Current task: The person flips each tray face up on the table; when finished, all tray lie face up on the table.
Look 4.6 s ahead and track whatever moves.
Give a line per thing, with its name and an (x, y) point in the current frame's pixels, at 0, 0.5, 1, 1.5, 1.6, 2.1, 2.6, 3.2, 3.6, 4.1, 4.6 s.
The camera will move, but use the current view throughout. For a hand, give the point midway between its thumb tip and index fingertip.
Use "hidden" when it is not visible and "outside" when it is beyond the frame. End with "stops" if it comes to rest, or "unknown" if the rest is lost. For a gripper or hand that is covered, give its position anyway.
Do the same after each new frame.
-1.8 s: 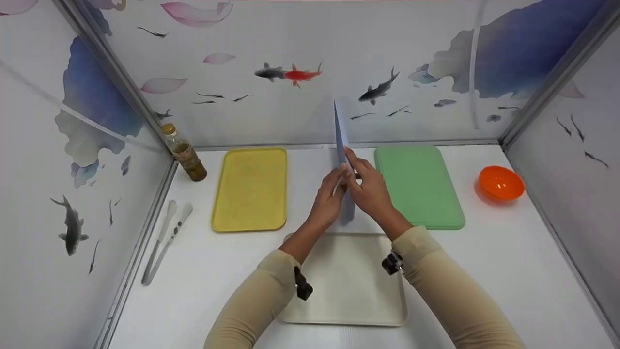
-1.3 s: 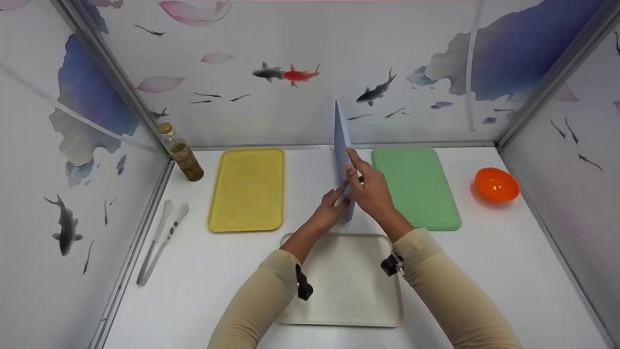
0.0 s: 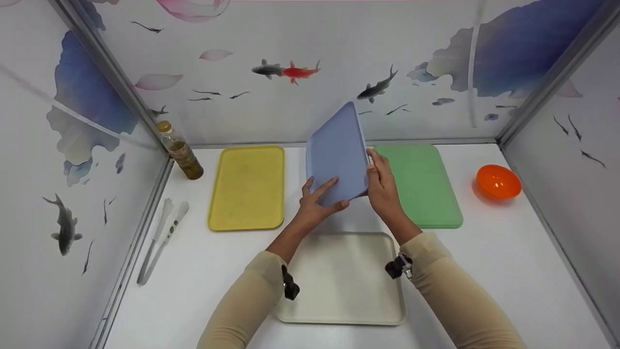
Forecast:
light blue tray: (337, 158) (328, 162) (329, 168) (329, 179) (329, 181) stops
left hand: (346, 190) (342, 195) (336, 199) (330, 202) (329, 202) (329, 206) (330, 209) (330, 215) stops
right hand: (372, 157) (353, 176) (351, 194) (350, 201) (350, 202) (350, 205) (350, 207) (346, 212) stops

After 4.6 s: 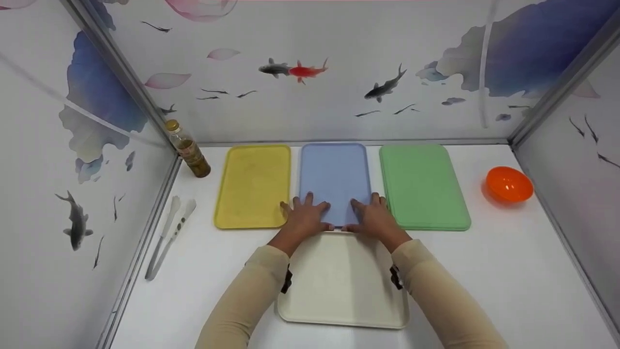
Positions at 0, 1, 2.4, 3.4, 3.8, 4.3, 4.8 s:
green tray: (423, 186) (423, 186) (421, 184) (418, 176) (417, 169) (416, 164) (415, 162)
left hand: (335, 217) (383, 201) (413, 214) (414, 209) (415, 202) (421, 197) (426, 194)
right hand: (352, 214) (414, 198) (448, 208) (443, 201) (440, 198) (439, 194) (435, 192)

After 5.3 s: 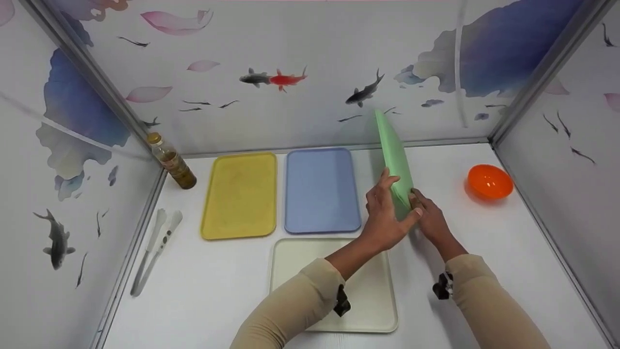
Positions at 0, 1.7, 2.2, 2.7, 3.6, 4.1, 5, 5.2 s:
green tray: (395, 163) (391, 155) (390, 153) (393, 151) (399, 152) (403, 153) (402, 156) (399, 158)

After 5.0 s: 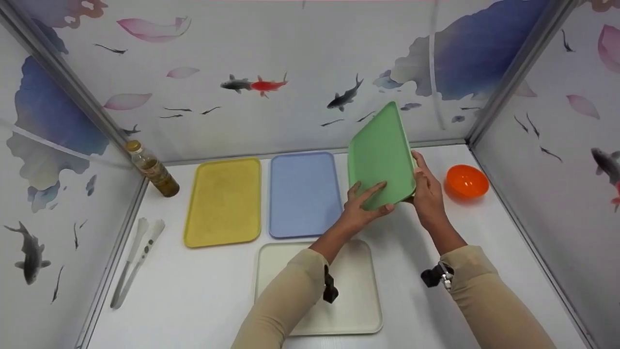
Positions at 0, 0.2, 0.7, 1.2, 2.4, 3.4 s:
green tray: (382, 158) (379, 161) (375, 163) (371, 166) (378, 187) (380, 190)
left hand: (393, 192) (391, 195) (388, 200) (385, 205) (379, 211) (384, 217)
right hand: (415, 160) (414, 161) (417, 167) (392, 190) (403, 209) (406, 212)

